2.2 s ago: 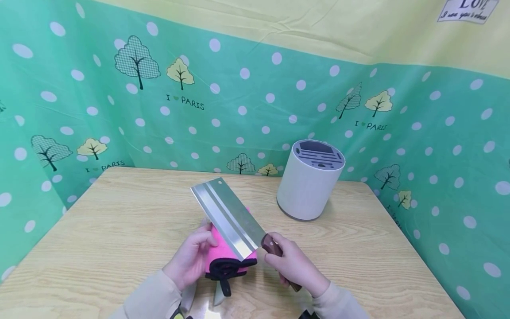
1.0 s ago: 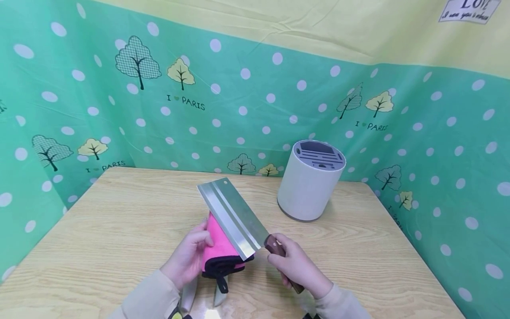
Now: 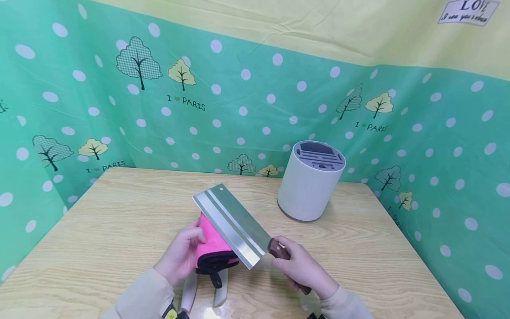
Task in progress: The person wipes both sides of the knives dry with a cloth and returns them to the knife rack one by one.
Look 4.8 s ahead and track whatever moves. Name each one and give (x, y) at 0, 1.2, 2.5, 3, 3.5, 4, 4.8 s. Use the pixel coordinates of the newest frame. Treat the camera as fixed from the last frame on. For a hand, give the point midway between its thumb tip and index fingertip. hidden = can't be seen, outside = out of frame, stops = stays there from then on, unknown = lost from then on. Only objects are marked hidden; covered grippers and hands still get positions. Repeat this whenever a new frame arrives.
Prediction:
cleaver with brown wooden handle: (241, 231) (243, 241) (248, 246) (246, 244) (244, 243) (243, 241) (240, 237)
pink cloth with black trim: (214, 241) (203, 236) (193, 224) (194, 225) (193, 225) (197, 232) (206, 242)
left hand: (205, 228) (195, 225) (183, 214) (185, 216) (185, 220) (192, 224) (201, 227)
right hand: (267, 258) (272, 263) (278, 267) (278, 266) (276, 262) (275, 260) (272, 259)

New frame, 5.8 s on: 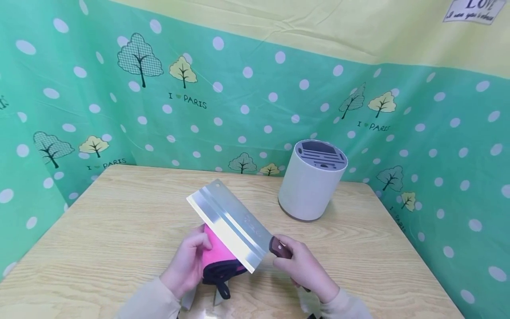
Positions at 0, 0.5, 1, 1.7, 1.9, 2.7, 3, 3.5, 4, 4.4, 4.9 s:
cleaver with brown wooden handle: (240, 230) (240, 226) (239, 224) (234, 215) (234, 213) (235, 219) (236, 224) (242, 230) (252, 236) (261, 237) (271, 234)
pink cloth with black trim: (220, 251) (228, 256) (235, 262) (242, 261) (243, 261) (231, 255) (220, 249) (213, 244) (211, 239) (209, 235) (209, 234)
left hand: (212, 234) (220, 239) (227, 246) (231, 247) (232, 247) (217, 231) (215, 234) (208, 230) (204, 228) stops
right hand: (268, 252) (267, 249) (266, 246) (259, 237) (257, 237) (263, 244) (265, 246) (273, 250) (285, 254) (297, 253) (309, 246)

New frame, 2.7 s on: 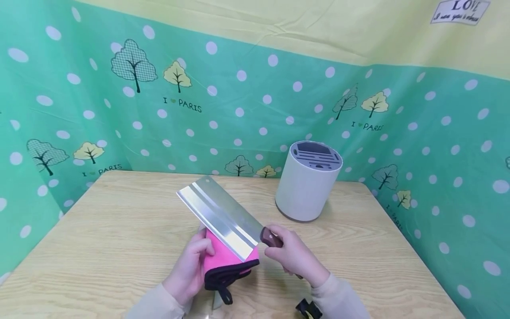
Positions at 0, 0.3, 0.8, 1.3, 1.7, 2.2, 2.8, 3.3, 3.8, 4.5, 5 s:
cleaver with brown wooden handle: (232, 222) (233, 226) (239, 232) (249, 238) (258, 239) (268, 235) (275, 229) (279, 216) (306, 180) (343, 136) (362, 126)
pink cloth with black trim: (228, 257) (217, 252) (210, 246) (207, 241) (206, 237) (206, 237) (213, 241) (217, 246) (218, 247) (213, 248) (212, 250)
left hand: (214, 234) (212, 236) (204, 233) (201, 231) (199, 231) (197, 232) (200, 237) (203, 241) (202, 243) (197, 243) (195, 245)
right hand: (260, 245) (262, 248) (270, 251) (282, 255) (294, 253) (306, 246) (316, 227) (320, 210) (344, 171) (387, 122) (407, 105)

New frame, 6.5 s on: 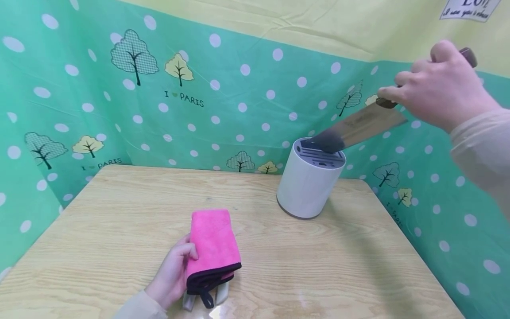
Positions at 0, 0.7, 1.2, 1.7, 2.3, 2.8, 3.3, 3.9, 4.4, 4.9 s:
cleaver with brown wooden handle: (369, 120) (357, 120) (346, 120) (334, 128) (318, 141) (333, 112) (333, 115) (329, 118) (321, 129) (321, 129)
pink cloth with black trim: (214, 249) (214, 248) (211, 249) (206, 244) (196, 237) (191, 235) (194, 236) (203, 238) (207, 241) (211, 247)
left hand: (197, 244) (197, 244) (193, 244) (188, 239) (175, 234) (174, 231) (177, 232) (186, 235) (189, 236) (193, 242)
right hand: (413, 93) (390, 100) (369, 99) (348, 105) (329, 129) (319, 140) (317, 141) (303, 144) (281, 163) (256, 200)

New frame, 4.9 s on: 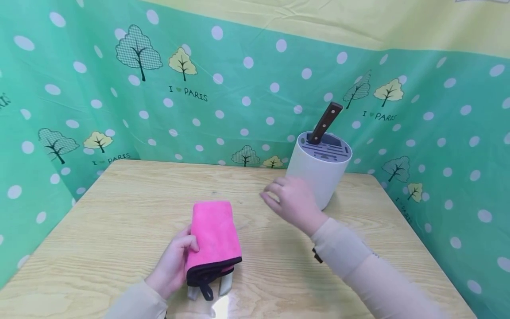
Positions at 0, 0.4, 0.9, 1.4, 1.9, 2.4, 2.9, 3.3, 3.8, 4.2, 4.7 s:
pink cloth with black trim: (214, 241) (216, 248) (214, 241) (213, 232) (213, 230) (215, 232) (215, 232) (217, 234) (221, 239) (222, 240) (228, 239)
small knife with white handle: (226, 282) (226, 282) (226, 282) (236, 264) (246, 248) (255, 232) (260, 226) (265, 221) (268, 219) (267, 219) (262, 223)
left hand: (197, 235) (198, 242) (196, 235) (197, 226) (196, 225) (199, 225) (203, 220) (205, 220) (212, 226) (218, 226) (222, 221)
right hand: (259, 195) (239, 229) (228, 251) unknown

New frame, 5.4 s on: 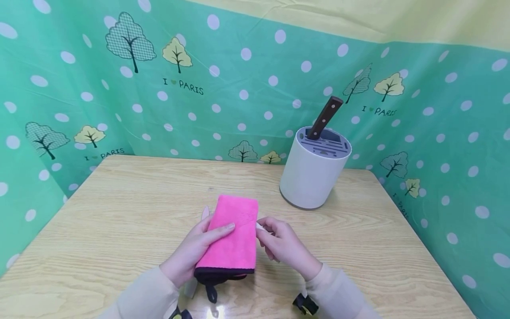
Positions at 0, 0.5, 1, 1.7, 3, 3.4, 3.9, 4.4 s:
pink cloth with black trim: (231, 237) (230, 237) (227, 236) (222, 230) (209, 218) (217, 222) (227, 231) (231, 238)
left hand: (230, 220) (228, 221) (224, 218) (217, 214) (201, 203) (210, 206) (221, 210) (227, 218)

